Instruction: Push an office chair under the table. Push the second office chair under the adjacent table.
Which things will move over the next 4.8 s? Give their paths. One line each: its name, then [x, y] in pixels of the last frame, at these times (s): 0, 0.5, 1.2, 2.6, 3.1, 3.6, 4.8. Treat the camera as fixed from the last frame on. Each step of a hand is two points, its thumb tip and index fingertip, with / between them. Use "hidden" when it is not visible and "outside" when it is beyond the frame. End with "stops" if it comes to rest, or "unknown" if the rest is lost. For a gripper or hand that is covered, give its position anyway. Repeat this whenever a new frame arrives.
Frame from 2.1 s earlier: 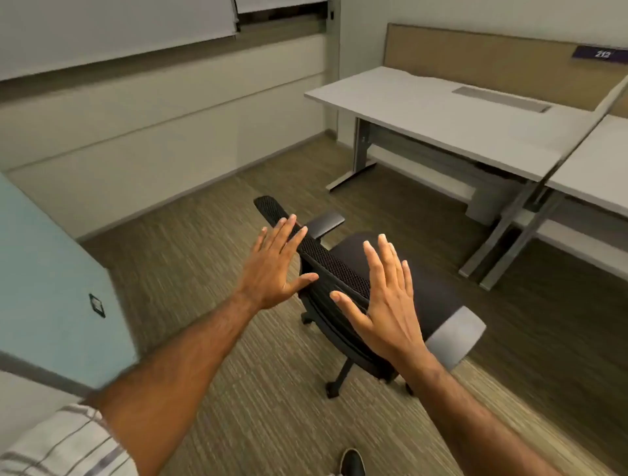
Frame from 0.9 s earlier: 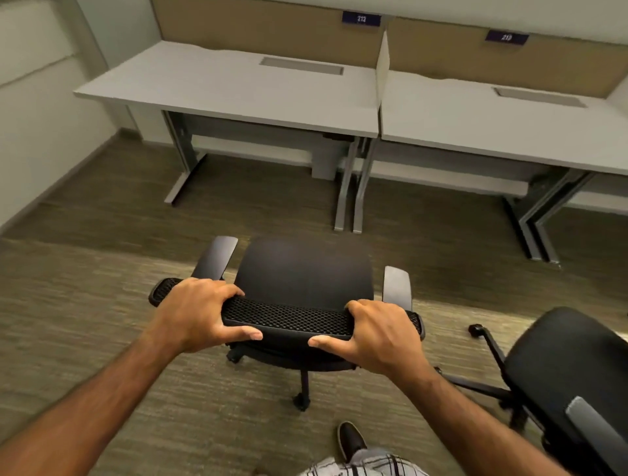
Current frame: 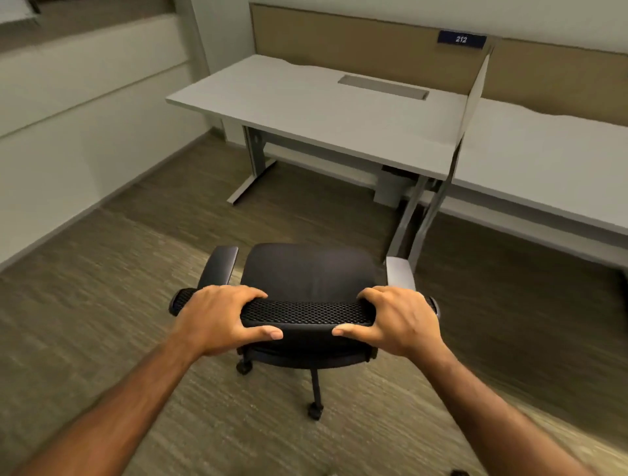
black mesh-back office chair: [309, 314] [285, 255] [279, 203] [250, 184] [251, 187] [256, 184] [256, 184]
left hand: [283, 327]/[269, 289] [271, 225]/[263, 214] [248, 141]/[249, 142] [182, 100]/[191, 105] [181, 99]/[192, 102] [248, 106]/[268, 98] [480, 328]/[523, 343]
right hand: [334, 321]/[366, 303] [313, 217]/[337, 217] [279, 143]/[302, 156] [199, 105]/[227, 116] [201, 104]/[228, 114] [264, 115]/[300, 103] [472, 388]/[526, 475]

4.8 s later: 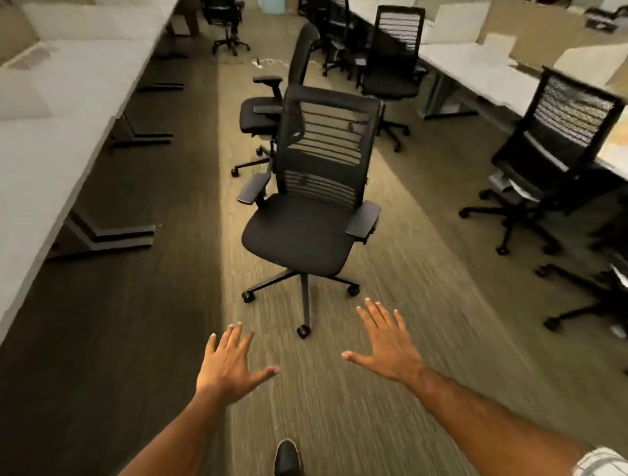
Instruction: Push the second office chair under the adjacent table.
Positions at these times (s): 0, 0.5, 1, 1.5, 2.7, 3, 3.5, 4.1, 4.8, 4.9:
black mesh-back office chair: [309, 201] [309, 201] [309, 201] [309, 201] [309, 201] [309, 201] [318, 195] [288, 202] [240, 224] [232, 227]
left hand: [281, 359]/[255, 320] [366, 252]/[345, 230] [437, 171]/[408, 161] [418, 151]/[391, 148] [389, 62]/[366, 62] [359, 70]/[342, 83] [348, 92]/[343, 109] [332, 108]/[319, 134] [273, 140]/[255, 174] [262, 144]/[245, 177]
right hand: [346, 345]/[364, 298] [417, 258]/[439, 232] [456, 178]/[461, 162] [427, 139]/[426, 127] [379, 75]/[356, 69] [352, 75]/[329, 66] [333, 90]/[313, 108] [318, 108]/[296, 124] [264, 135]/[246, 143] [253, 138]/[236, 146]

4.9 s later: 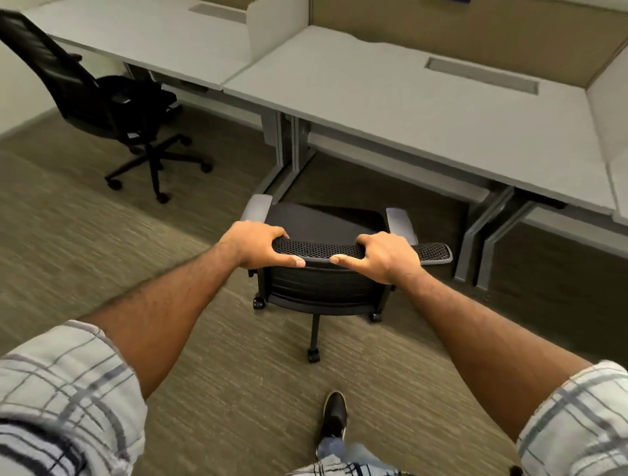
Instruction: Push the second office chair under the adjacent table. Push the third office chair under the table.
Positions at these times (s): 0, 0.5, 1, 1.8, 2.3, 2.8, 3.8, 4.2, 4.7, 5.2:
black mesh-back office chair: [322, 270] [321, 229] [308, 191] [306, 184] [319, 190] stops
left hand: [306, 261]/[291, 238] [297, 182]/[286, 176] [266, 126]/[267, 127] [263, 108]/[267, 112] [266, 151]/[272, 120] [351, 242]/[377, 206] outside unknown
right hand: [331, 258]/[366, 258] [318, 179]/[347, 189] [283, 129]/[311, 143] [284, 112]/[312, 121] [308, 168]/[344, 147] [379, 267]/[435, 257] unknown

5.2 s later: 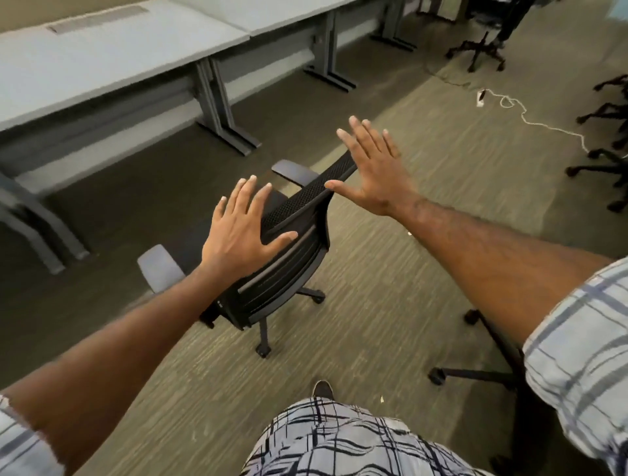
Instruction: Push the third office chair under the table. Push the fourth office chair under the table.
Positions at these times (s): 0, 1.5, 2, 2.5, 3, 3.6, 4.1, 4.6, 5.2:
black mesh-back office chair: [270, 255] [227, 224] [163, 201] [122, 184] [95, 166] [85, 161] stops
left hand: [294, 228]/[265, 184] [224, 150]/[196, 167] [122, 121]/[107, 138] [33, 106]/[27, 122] outside outside outside outside unknown
right hand: [329, 181]/[344, 132] [240, 113]/[255, 122] [148, 94]/[177, 106] [75, 77]/[114, 91] [40, 69]/[74, 83] [29, 64]/[64, 80] outside outside outside

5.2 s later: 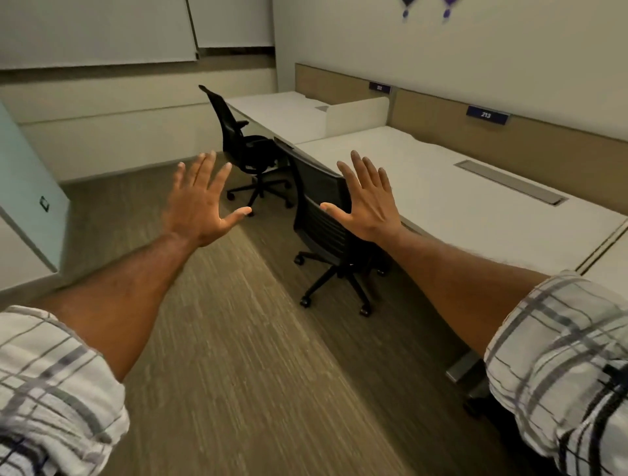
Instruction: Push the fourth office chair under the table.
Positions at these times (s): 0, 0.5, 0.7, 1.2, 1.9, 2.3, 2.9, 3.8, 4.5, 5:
black mesh-back office chair: [245, 152] [245, 152] [245, 152] [245, 152] [245, 152] [245, 152] [245, 152] [234, 142] [223, 132] [227, 125]
left hand: [248, 206]/[224, 165] [215, 156]/[193, 130] [209, 134]/[188, 108] [186, 115]/[168, 99] [169, 92]/[157, 79] [174, 82]/[166, 71] [191, 82]/[193, 73] [201, 86]/[208, 90] [198, 85]/[208, 93] [209, 87]/[220, 94]
right hand: [322, 202]/[340, 163] [263, 152]/[272, 126] [254, 129]/[260, 106] [227, 113]/[231, 97] [205, 88]/[211, 76] [202, 80]/[209, 71] [202, 84]/[214, 79] [201, 88]/[212, 97] [199, 88]/[209, 98] [216, 90]/[221, 101]

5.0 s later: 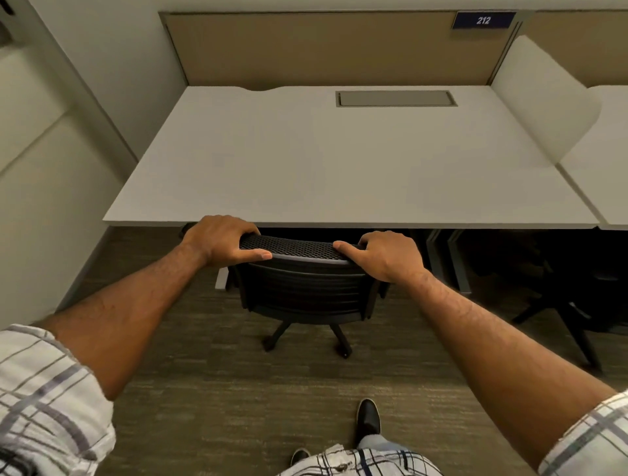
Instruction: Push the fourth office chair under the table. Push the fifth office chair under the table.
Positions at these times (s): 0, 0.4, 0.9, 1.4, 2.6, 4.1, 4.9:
black mesh-back office chair: [306, 285] [337, 268] [363, 253] stops
black mesh-back office chair: [584, 280] [584, 280] [584, 280] [584, 280] [584, 280] [584, 280] outside
left hand: [269, 252]/[261, 235] [325, 233]/[303, 227] [352, 221]/[329, 217] [351, 222]/[334, 189] [608, 355]/[598, 285] outside outside
right hand: [334, 244]/[364, 260] [382, 217]/[407, 236] [404, 203]/[415, 213] [410, 203]/[424, 176] outside outside outside

